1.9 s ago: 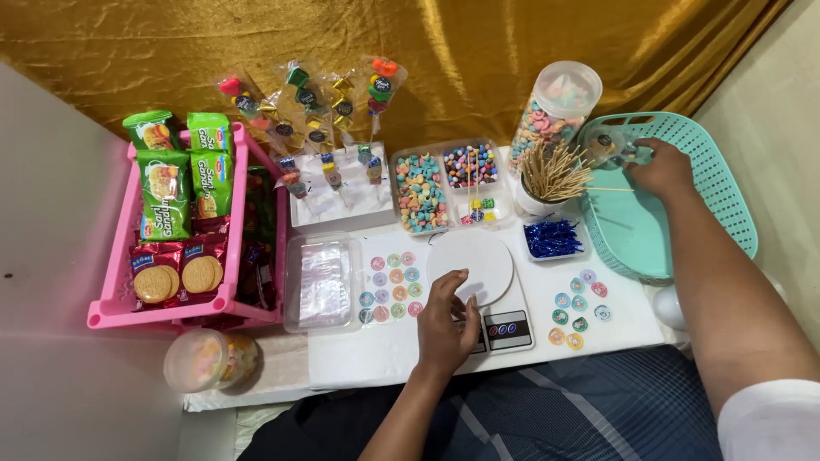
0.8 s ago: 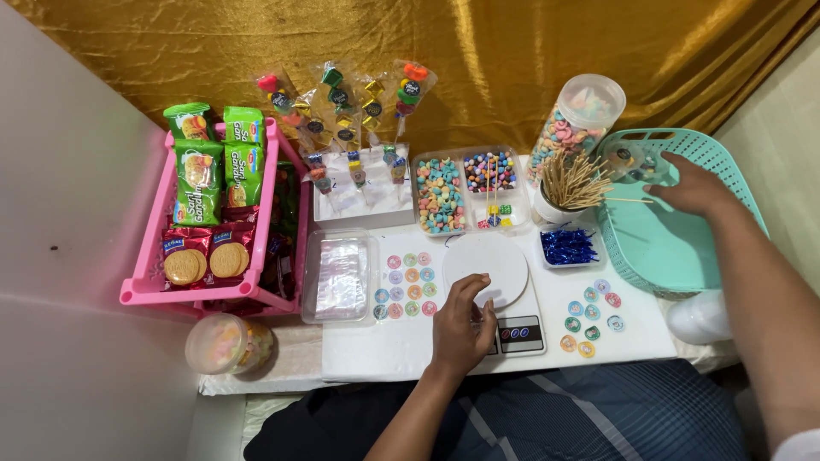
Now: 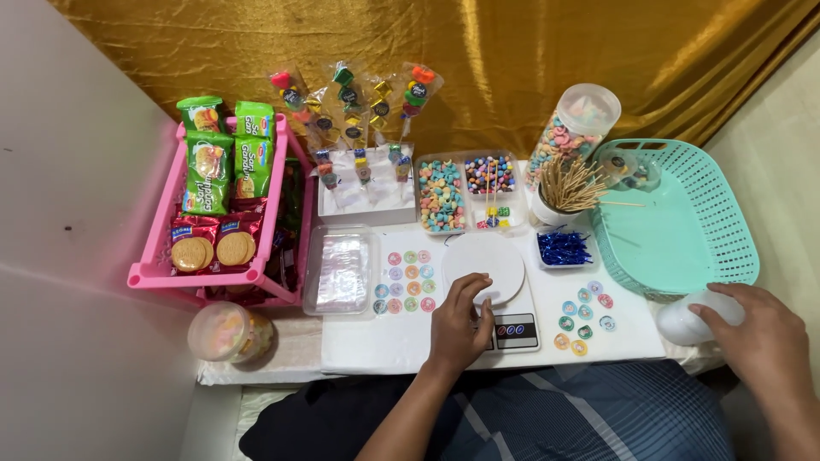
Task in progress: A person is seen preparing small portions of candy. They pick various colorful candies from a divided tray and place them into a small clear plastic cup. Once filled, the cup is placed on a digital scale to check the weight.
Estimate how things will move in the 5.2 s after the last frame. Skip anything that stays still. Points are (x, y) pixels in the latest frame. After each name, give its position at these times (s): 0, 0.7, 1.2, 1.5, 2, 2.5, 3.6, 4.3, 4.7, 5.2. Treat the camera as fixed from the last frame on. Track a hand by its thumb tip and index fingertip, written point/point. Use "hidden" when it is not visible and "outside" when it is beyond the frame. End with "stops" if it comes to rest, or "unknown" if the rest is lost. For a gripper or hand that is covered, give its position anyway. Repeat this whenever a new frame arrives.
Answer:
small clear plastic cup with hinged lid: (720, 309) (727, 280) (492, 267) (478, 271) (438, 258) (448, 258) (423, 252) stops
pair of thin wooden sticks: (492, 191) (492, 191) (492, 191) (492, 191) (492, 191) (493, 185) (477, 193) (481, 192) (480, 208) (491, 211)
left hand: (487, 301)/(490, 284) (485, 303)/(497, 295) (488, 293)/(472, 253) (478, 290)/(454, 254) (450, 275)/(416, 245) (455, 273)/(425, 244) (428, 264)/(400, 238) (427, 263)/(399, 237) (430, 265)/(400, 238) (439, 265)/(398, 237)
right hand: (701, 309)/(713, 290) (709, 296)/(733, 269) (500, 288)/(514, 276) (487, 292)/(504, 274) (502, 240)/(496, 229) (499, 217)/(484, 215) (467, 191)/(470, 164) (492, 181)/(494, 171) (489, 200)/(491, 193) (508, 204)/(509, 200)

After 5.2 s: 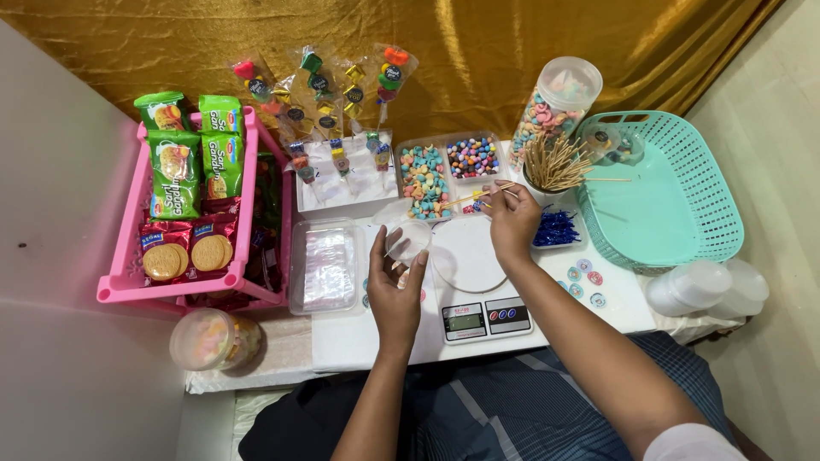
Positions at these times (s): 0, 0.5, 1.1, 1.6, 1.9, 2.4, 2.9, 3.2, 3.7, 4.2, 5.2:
pair of thin wooden sticks: (477, 196) (480, 202) (485, 204) (467, 195) (462, 197) (473, 196) (457, 225) (447, 233) (473, 190) (464, 191) (460, 190)
left hand: (425, 256)/(382, 229) (441, 259)/(391, 227) (438, 257)/(392, 226) (435, 257)/(390, 228) (437, 257)/(392, 228) (440, 258)/(394, 227) (444, 259)/(400, 228) (443, 258)/(400, 227) (429, 253)/(384, 225) stops
right hand: (493, 188)/(494, 183) (502, 191)/(504, 187) (487, 202)/(489, 195) (479, 191)/(475, 185) (469, 195)/(465, 187) (490, 189)/(489, 184) (471, 215)/(472, 208) (450, 231)/(448, 223) (485, 184)/(487, 180) (480, 186)/(477, 179) (474, 189)/(470, 183)

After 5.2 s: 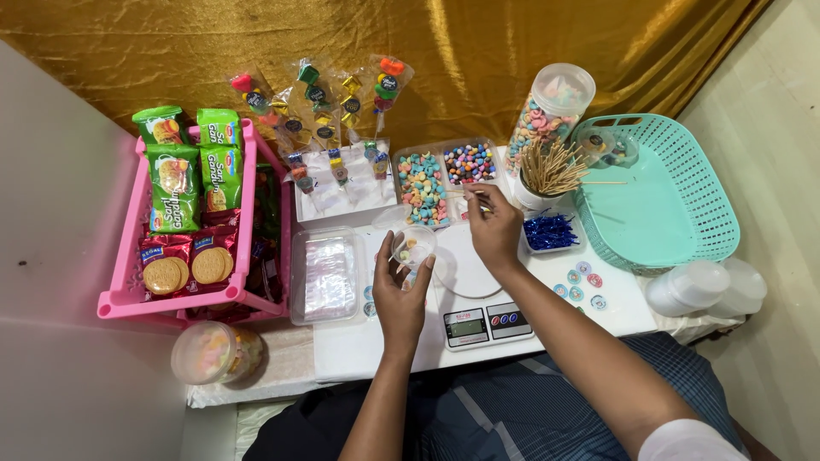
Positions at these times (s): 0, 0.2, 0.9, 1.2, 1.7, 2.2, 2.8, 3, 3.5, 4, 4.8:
pair of thin wooden sticks: (459, 196) (457, 200) (469, 197) (464, 199) (462, 211) (461, 214) (469, 216) (455, 228) (470, 223) (468, 198) (473, 197)
right hand: (472, 195)/(468, 188) (465, 200)/(459, 194) (490, 192)/(489, 189) (479, 195)/(479, 192) (474, 215)/(469, 210) (475, 213)/(468, 213) (492, 205)/(496, 204) (476, 222)/(479, 222) (470, 222)/(469, 214) (484, 193)/(485, 189) (488, 187)/(489, 182)

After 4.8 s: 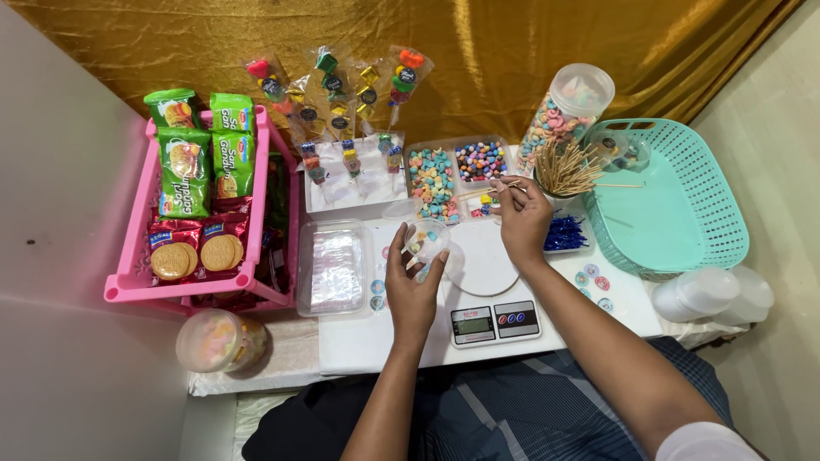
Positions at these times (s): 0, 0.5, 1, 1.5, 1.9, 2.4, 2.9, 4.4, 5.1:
small clear plastic cup with hinged lid: (428, 239) (427, 238) (428, 239) (428, 237) (431, 239) (432, 239) (419, 236) (405, 232) (406, 231)
pair of thin wooden sticks: (484, 193) (481, 193) (480, 196) (505, 195) (459, 229) (457, 238) (475, 195) (460, 189) (459, 190)
left hand: (448, 254)/(403, 226) (448, 255)/(402, 227) (449, 255)/(405, 226) (448, 254)/(404, 225) (452, 255)/(409, 226) (452, 254)/(409, 224) (440, 249)/(394, 224) (428, 245)/(380, 221) (429, 245)/(381, 221)
right hand: (500, 184)/(501, 179) (494, 187)/(496, 182) (493, 190)/(492, 184) (517, 193)/(519, 188) (477, 224)/(478, 221) (471, 230)/(472, 225) (489, 191)/(489, 187) (472, 188)/(472, 182) (465, 185)/(466, 181)

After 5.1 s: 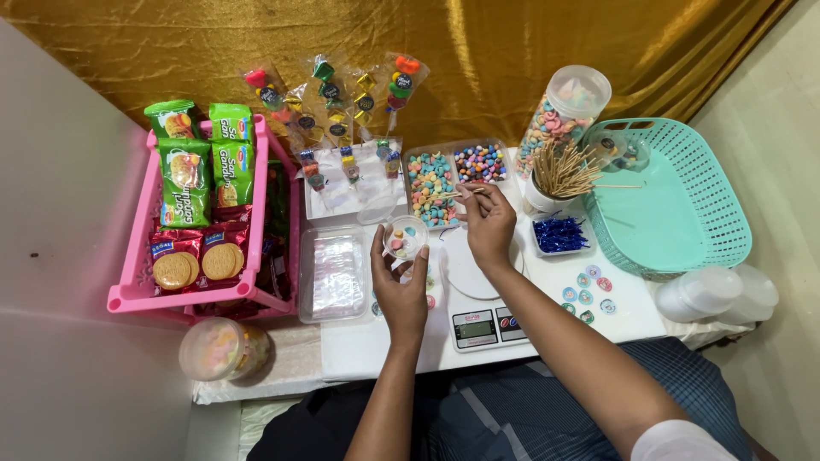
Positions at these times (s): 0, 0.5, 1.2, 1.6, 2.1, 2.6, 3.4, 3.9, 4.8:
small clear plastic cup with hinged lid: (405, 237) (408, 237) (423, 238) (421, 239) (419, 240) (418, 240) (409, 238) (410, 238) (417, 238)
pair of thin wooden sticks: (457, 195) (484, 191) (448, 241) (508, 194) (502, 190) (458, 205) (462, 199) (471, 192) (487, 188)
right hand: (463, 190)/(465, 186) (514, 187)/(517, 182) (465, 234)/(463, 228) (509, 191)/(510, 185) (509, 190)/(508, 185) (467, 203)/(463, 200) (469, 194)/(469, 190) (489, 187)/(490, 181) (486, 187)/(483, 178)

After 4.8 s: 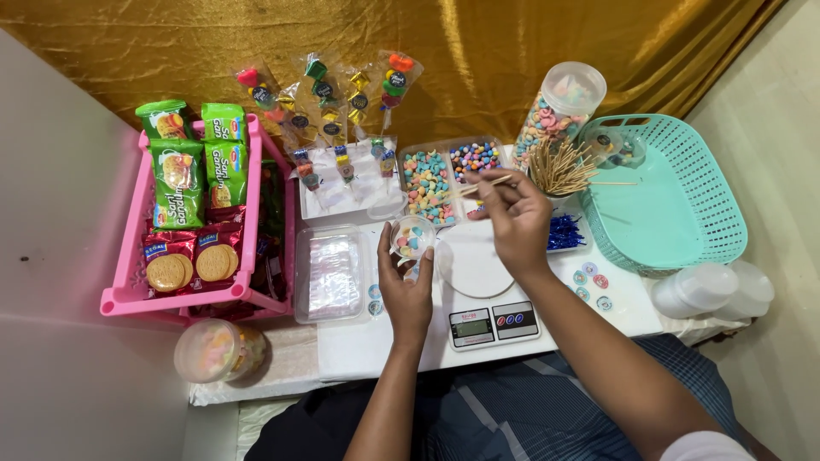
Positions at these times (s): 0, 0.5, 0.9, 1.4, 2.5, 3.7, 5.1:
pair of thin wooden sticks: (482, 186) (466, 190) (466, 190) (462, 193) (486, 183) (475, 201) (474, 208)
right hand: (480, 185)/(478, 176) (472, 186)/(470, 180) (475, 185)/(474, 180) (471, 189)/(470, 185) (492, 180)/(490, 176) (493, 197)/(494, 192) (485, 203)/(481, 197)

